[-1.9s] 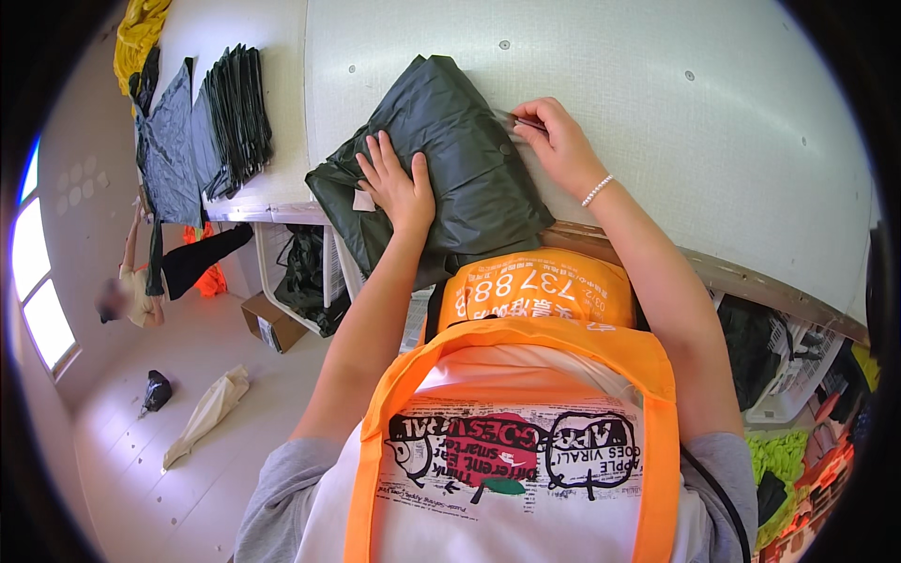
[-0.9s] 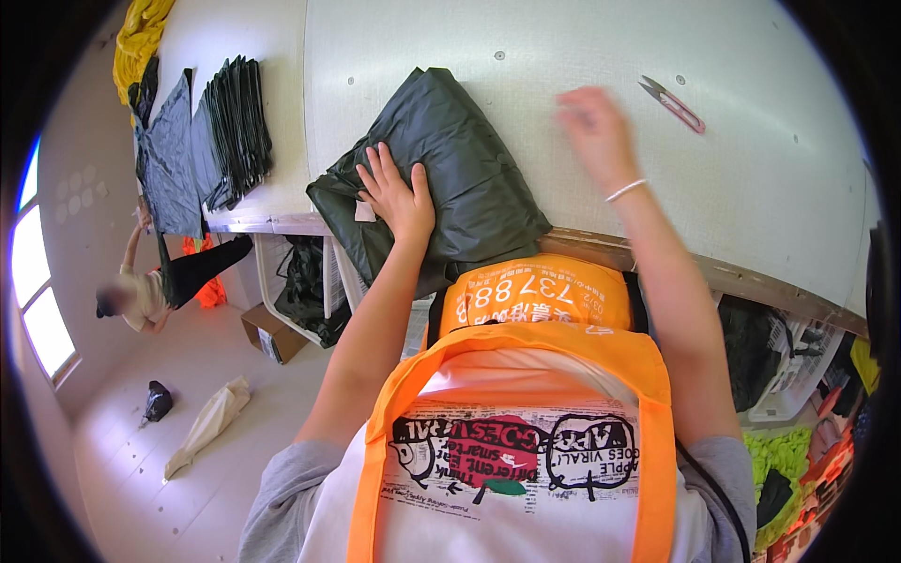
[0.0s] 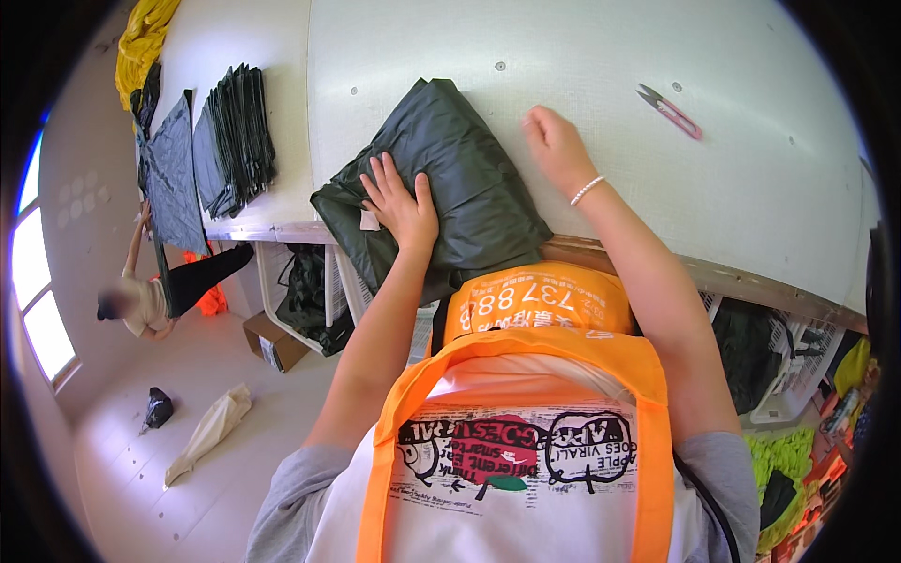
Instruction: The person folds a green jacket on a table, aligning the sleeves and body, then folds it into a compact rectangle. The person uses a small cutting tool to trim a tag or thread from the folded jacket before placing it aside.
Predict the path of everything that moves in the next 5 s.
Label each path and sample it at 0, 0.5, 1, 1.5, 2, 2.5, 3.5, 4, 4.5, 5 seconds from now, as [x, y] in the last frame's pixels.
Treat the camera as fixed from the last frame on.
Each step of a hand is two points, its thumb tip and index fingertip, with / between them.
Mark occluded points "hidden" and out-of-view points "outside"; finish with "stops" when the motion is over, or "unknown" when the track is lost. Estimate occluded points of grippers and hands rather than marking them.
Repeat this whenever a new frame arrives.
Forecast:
dark green folded jacket: hidden hidden [445, 168] [485, 130] [498, 156] [461, 142] [433, 136] [615, 140] [529, 209] [496, 196]
dark green storage pouch: hidden hidden hidden hidden hidden hidden [207, 162] [456, 100] [434, 83] [400, 98]
right hand: [525, 121]/[529, 125] [525, 127]/[530, 126] [517, 197]/[582, 153] [549, 129]/[607, 103] [536, 180]/[609, 126] [490, 180]/[498, 103] [466, 188]/[449, 138] [612, 185]/[628, 137] [564, 296]/[575, 236] [503, 218]/[525, 182]

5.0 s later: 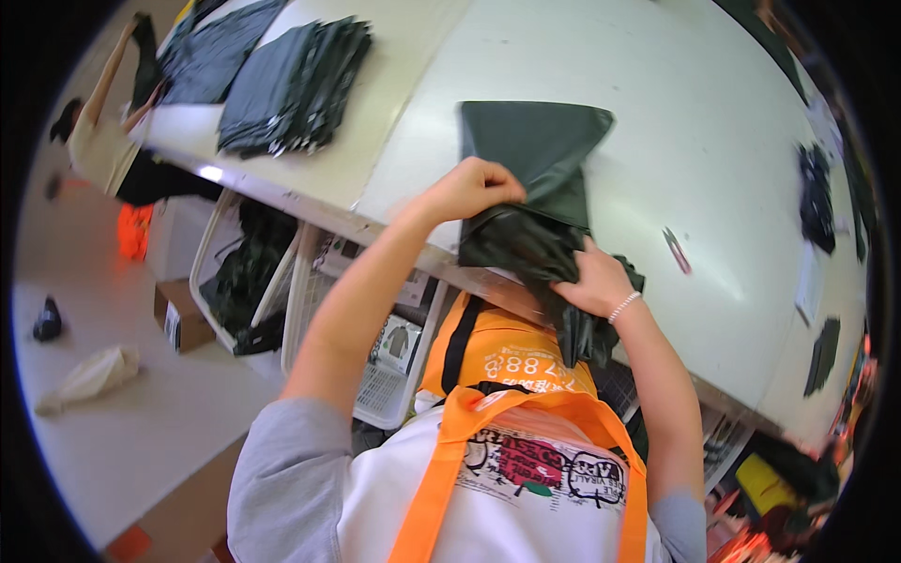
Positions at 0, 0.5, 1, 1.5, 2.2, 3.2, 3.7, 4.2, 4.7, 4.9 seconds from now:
dark green folded jacket: [552, 267] [582, 245] [588, 279] [588, 263] [554, 229] [559, 232] [585, 204] [618, 207] [623, 203] [624, 202]
dark green storage pouch: [532, 158] [556, 134] [558, 149] [628, 175] [571, 148] [584, 161] [596, 144] [613, 153] [620, 147] [621, 148]
left hand: [508, 194]/[506, 186] [535, 228]/[519, 229] [604, 218]/[578, 204] [572, 255]/[602, 221] [538, 250]/[539, 237] [554, 260]/[558, 245] [558, 246]/[558, 239] [599, 236]/[659, 204] [606, 222]/[657, 194] [619, 226]/[661, 199]
right hand: [557, 286]/[574, 266] [577, 239]/[593, 230] [575, 231]/[586, 232] [614, 199]/[619, 189] [591, 180]/[592, 170] [533, 185]/[544, 169] [600, 250]/[591, 246] [602, 257]/[595, 231] [611, 254]/[601, 233] [613, 254]/[602, 238]

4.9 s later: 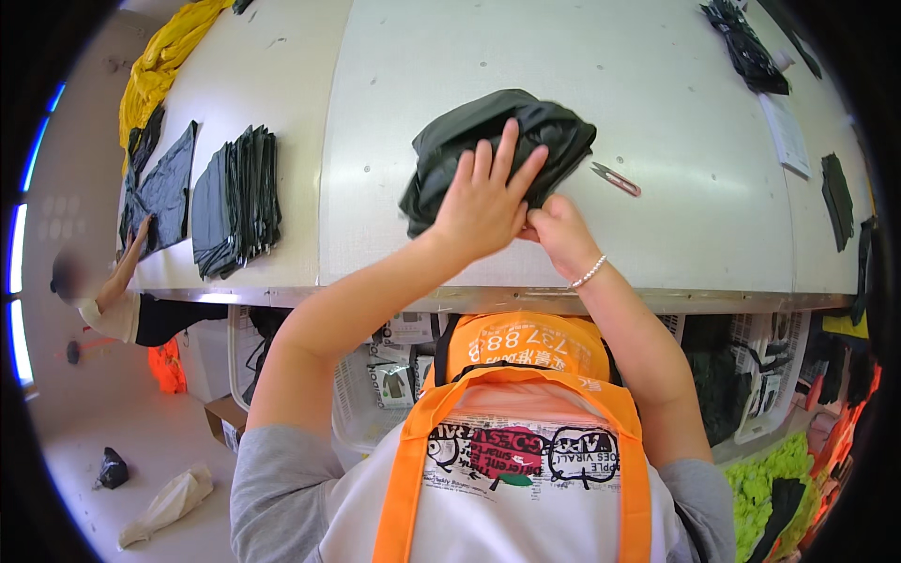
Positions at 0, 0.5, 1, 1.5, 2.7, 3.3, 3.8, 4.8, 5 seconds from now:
dark green folded jacket: [507, 163] [528, 159] [574, 206] [575, 217] [593, 204] [568, 206] [540, 227] [538, 204] hidden
dark green storage pouch: [474, 118] [489, 115] [508, 158] [508, 170] [533, 180] [505, 202] [477, 232] [469, 228] [468, 227]
left hand: [513, 187]/[532, 139] [520, 178]/[548, 137] [558, 230]/[576, 212] [567, 233]/[584, 212] [567, 257]/[566, 251] [559, 274]/[561, 256] [524, 219]/[522, 174] [538, 234]/[541, 203] [534, 228]/[526, 197]
right hand: [527, 214]/[509, 206] [540, 209]/[540, 205] [609, 226]/[615, 219] [555, 285]/[556, 278] [578, 273]/[578, 270] [578, 269]/[583, 264] [568, 233]/[566, 223] [564, 214]/[561, 204] [539, 223]/[537, 209]

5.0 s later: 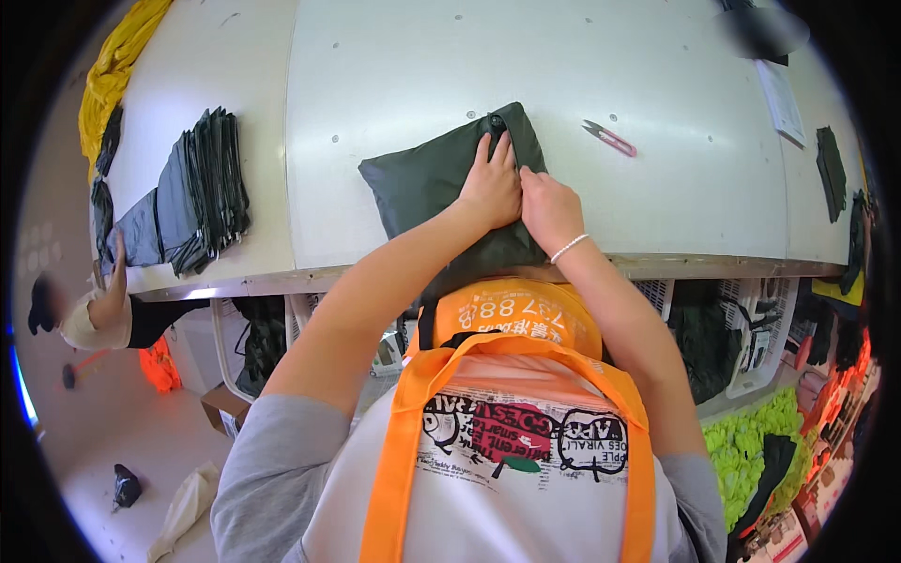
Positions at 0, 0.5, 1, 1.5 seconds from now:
left hand: [523, 194]/[512, 162] [536, 192]/[512, 135] [527, 165]/[498, 114] [509, 165]/[487, 118]
right hand: [529, 190]/[526, 175] [563, 229]/[563, 215] [557, 182]/[559, 170] [528, 148]/[534, 133]

